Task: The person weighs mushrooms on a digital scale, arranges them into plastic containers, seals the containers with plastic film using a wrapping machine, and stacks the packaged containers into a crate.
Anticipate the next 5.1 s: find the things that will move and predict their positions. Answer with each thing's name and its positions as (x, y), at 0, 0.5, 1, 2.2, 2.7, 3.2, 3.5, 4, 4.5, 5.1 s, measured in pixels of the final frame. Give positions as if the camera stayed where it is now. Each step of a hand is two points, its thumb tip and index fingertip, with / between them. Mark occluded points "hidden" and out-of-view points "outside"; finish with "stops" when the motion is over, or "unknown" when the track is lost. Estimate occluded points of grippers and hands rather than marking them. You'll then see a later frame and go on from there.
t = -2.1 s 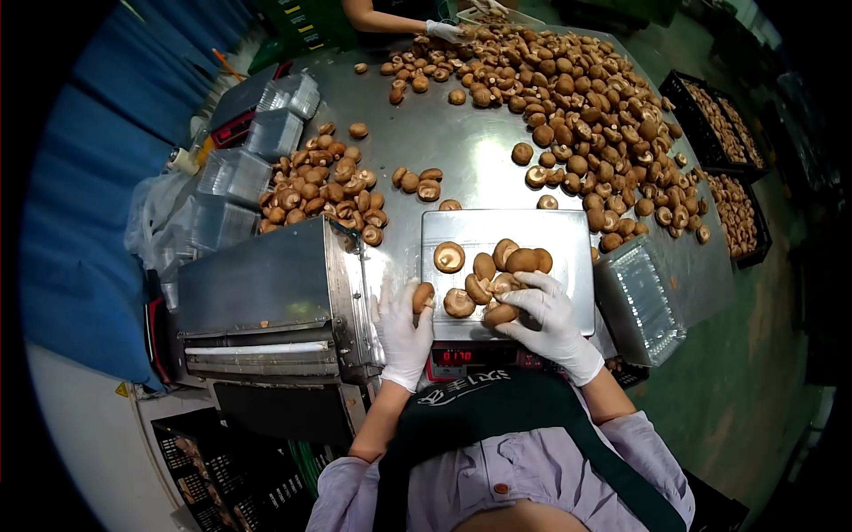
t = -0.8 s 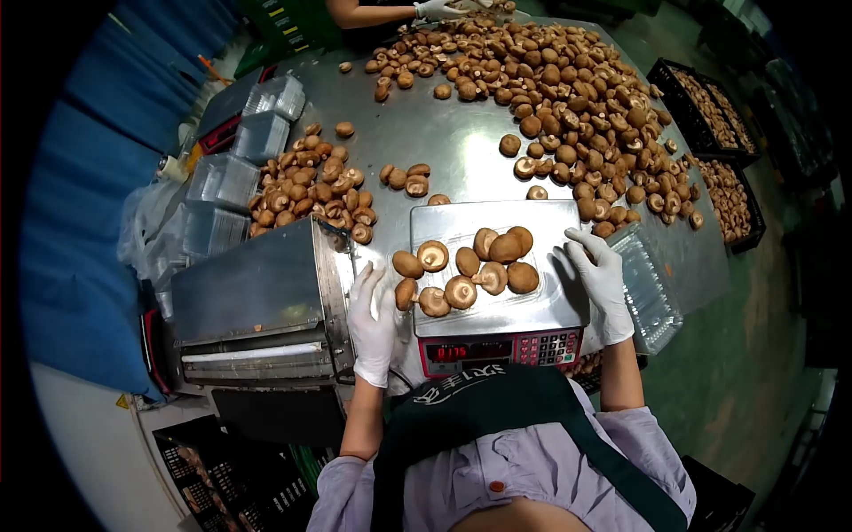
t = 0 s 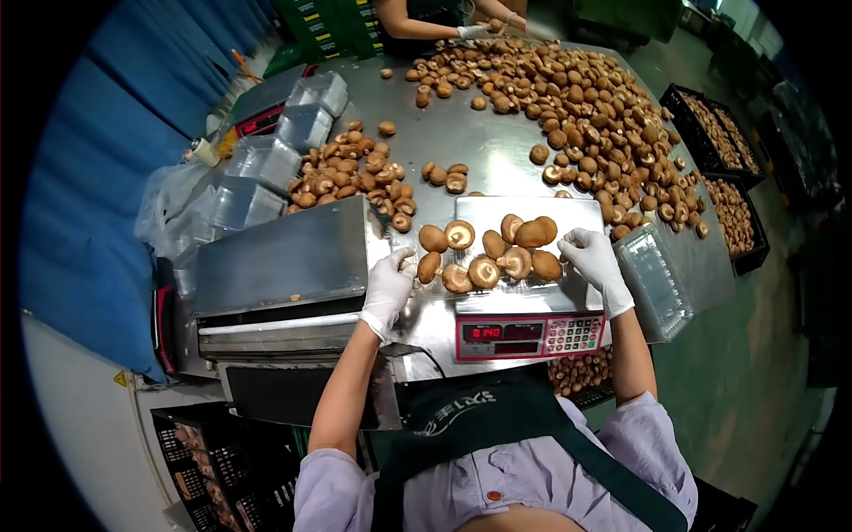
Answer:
clear plastic tray of mushrooms: (489, 253) (304, 261) (264, 271) (264, 271) (263, 274) (263, 274) (279, 394) (284, 409) (299, 421) (262, 442)
sheet of clear plastic film: hidden hidden (280, 327) (254, 231) (284, 263) (284, 264) (297, 382) (302, 397) (316, 407) (285, 430)
left hand: (413, 265)/(410, 250) (254, 271)/(259, 260) (222, 280)/(225, 264) (188, 234)/(185, 213) (219, 269)/(235, 277) (225, 269)/(234, 281) (240, 389)/(243, 395) (234, 397)/(238, 400) (273, 411)/(281, 417) (274, 423)/(282, 431)
right hand: (560, 242)/(563, 248) (364, 246)/(375, 251) (316, 270)/(329, 270) (287, 194)/(287, 168) (310, 236)/(324, 254) (309, 258)/(325, 267) (331, 393)/(342, 394) (344, 392)/(363, 390) (327, 393)/(320, 393) (203, 444)/(197, 453)

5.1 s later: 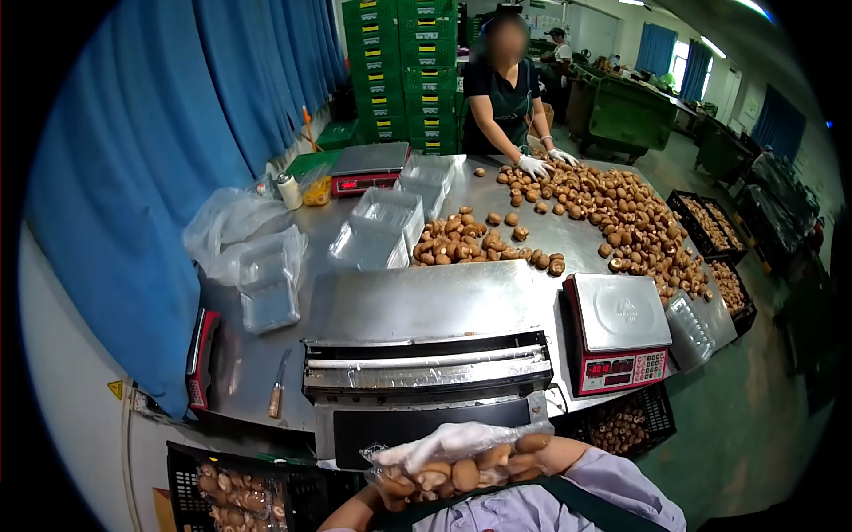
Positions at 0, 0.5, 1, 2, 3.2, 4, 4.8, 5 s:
clear plastic tray of mushrooms: (459, 468) (453, 460) (242, 495) outside hidden hidden hidden hidden
clear plastic tray of mushrooms: (688, 332) (688, 332) hidden hidden (683, 327) (685, 327) (605, 330) (605, 330)
sheet of clear plastic film: (459, 462) (458, 454) (243, 495) outside hidden hidden hidden hidden
left hand: (415, 467)/(426, 475) (435, 458)/(430, 436) (221, 528)/(237, 518) outside (591, 384)/(593, 377) (576, 338)/(574, 332) (522, 307)/(516, 312) (521, 299)/(515, 297)
right hand: (457, 456)/(416, 483) (440, 463)/(429, 459) (418, 451)/(417, 454) (414, 452)/(410, 454) (680, 338)/(684, 332) (708, 308)/(708, 308) (602, 240)/(592, 249) (563, 234)/(554, 254)

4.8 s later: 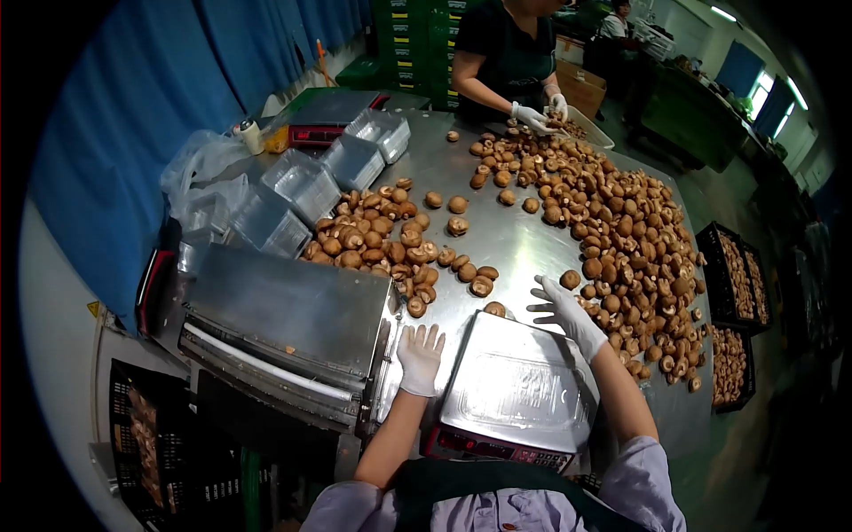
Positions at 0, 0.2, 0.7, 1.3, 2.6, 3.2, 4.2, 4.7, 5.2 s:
handful of brown mushrooms: (402, 255) (402, 255) (403, 255) (420, 278) (508, 323) (530, 396) (522, 377) stops
left hand: (404, 328)/(412, 326) (409, 316)/(417, 307) (402, 301)/(418, 289) (401, 295)/(420, 283) (479, 313)/(509, 301) (524, 383)/(511, 362) (456, 368)/(452, 348) (478, 419)/(476, 409) (508, 455)/(490, 441)
right hand: (542, 277)/(536, 280) (505, 245)/(497, 264) (394, 222)/(403, 217) (413, 236)/(405, 242) (511, 315)/(507, 271) (550, 392)/(568, 372) (594, 390)/(595, 378) (575, 424)/(585, 409) (566, 430)/(574, 416)

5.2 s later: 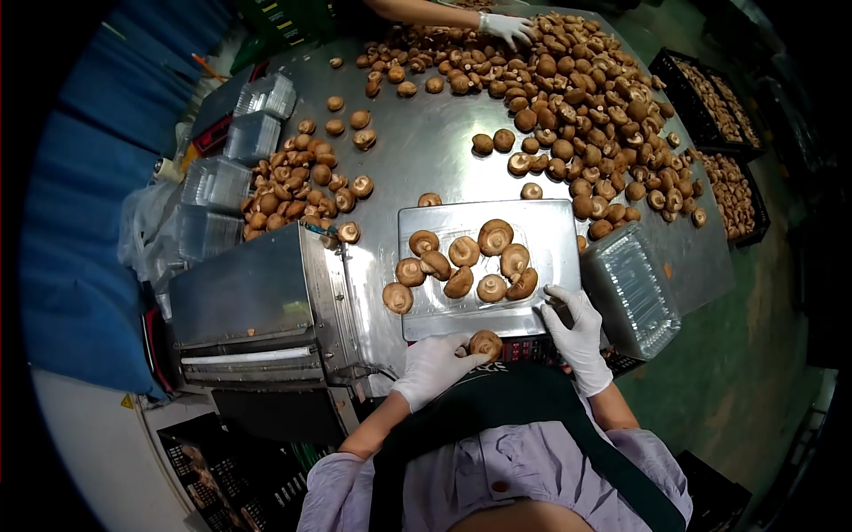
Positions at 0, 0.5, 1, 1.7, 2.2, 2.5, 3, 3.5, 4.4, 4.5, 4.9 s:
round brown mushroom: (485, 346) (348, 275) (368, 281) stops
small brown mushroom: hidden hidden hidden hidden hidden hidden hidden hidden (689, 231) (705, 286) hidden
left hand: (487, 358)/(466, 346) (352, 285)/(340, 289) (368, 286)/(351, 275) (406, 309)/(388, 285) (421, 299)/(409, 269) (449, 286)/(435, 244) stops
right hand: (544, 310)/(548, 291) (564, 293)/(568, 275) (553, 293)/(557, 272) (515, 295)/(533, 254) (478, 297)/(470, 263) (547, 229)/(547, 213) (532, 150)/(532, 143) (577, 158)/(575, 155) (689, 237)/(693, 220) (705, 290)/(703, 282) (679, 244)/(680, 235)

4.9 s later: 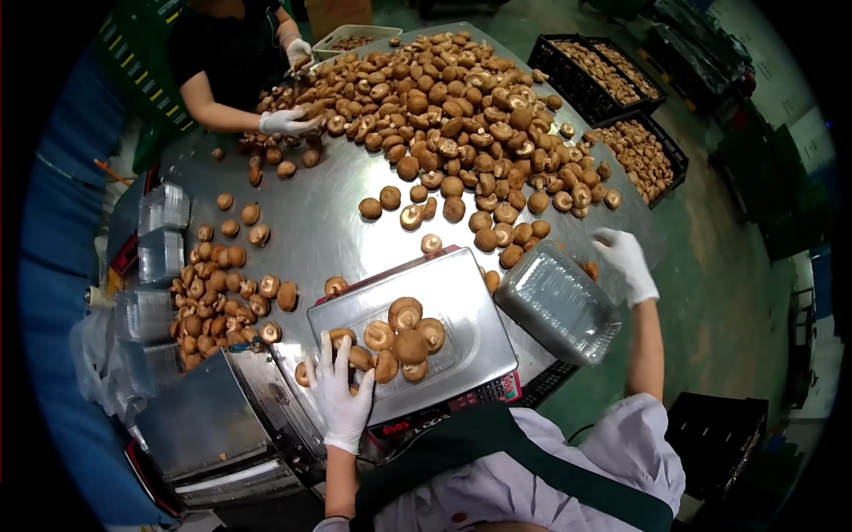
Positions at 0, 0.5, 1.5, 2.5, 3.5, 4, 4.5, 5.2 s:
round brown mushroom: (541, 229) (538, 204) (363, 352) (439, 353) (430, 343) hidden hidden (432, 345)
left hand: (370, 374)/(345, 339) (371, 373)/(345, 340) (303, 388)/(286, 370) (321, 376)/(301, 358) (364, 360)/(322, 331) (372, 361)/(322, 331) (374, 364)/(328, 334) (328, 380)/(316, 366)
right hand: (595, 244)/(595, 233) (536, 213)/(538, 192) (373, 378)/(358, 332) (458, 366)/(448, 326) (452, 356)/(439, 318) (403, 335)/(392, 291) (401, 347)/(380, 324) (441, 314)/(449, 302)

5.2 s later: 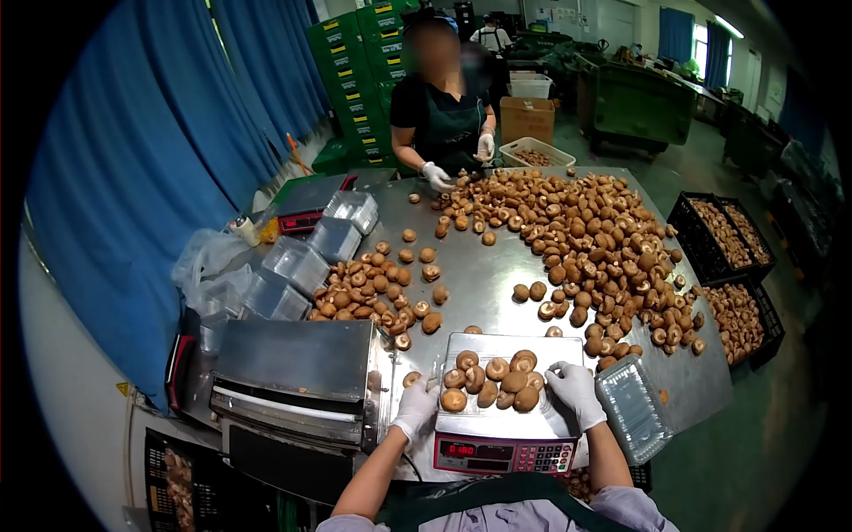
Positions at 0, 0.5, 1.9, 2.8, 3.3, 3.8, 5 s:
clear plastic tray of mushrooms: (493, 380) (435, 372) (287, 361) (287, 361) (285, 362) (292, 469) (287, 497)
sheet of clear plastic film: hidden hidden (268, 408) (289, 356) (280, 362) (286, 463) (275, 485)
handful of brown mushrooms: (493, 380) (435, 372) (287, 361) (287, 361) (285, 362) (292, 469) (287, 499)
round brown mushroom: (526, 398) (477, 395) (293, 378) (293, 378) (295, 377) (312, 488) hidden
left hand: (437, 386)/(432, 374) (376, 372)/(379, 363) (228, 402)/(228, 399) (252, 340)/(259, 327) (242, 348)/(248, 355) (249, 452)/(252, 457) (265, 506)/(281, 502)
right hand: (545, 373)/(553, 371) (503, 366)/(510, 368) (324, 423)/(320, 413) (325, 337)/(332, 334) (321, 358)/(334, 355) (325, 479)/(333, 484) (296, 444)/(279, 452)

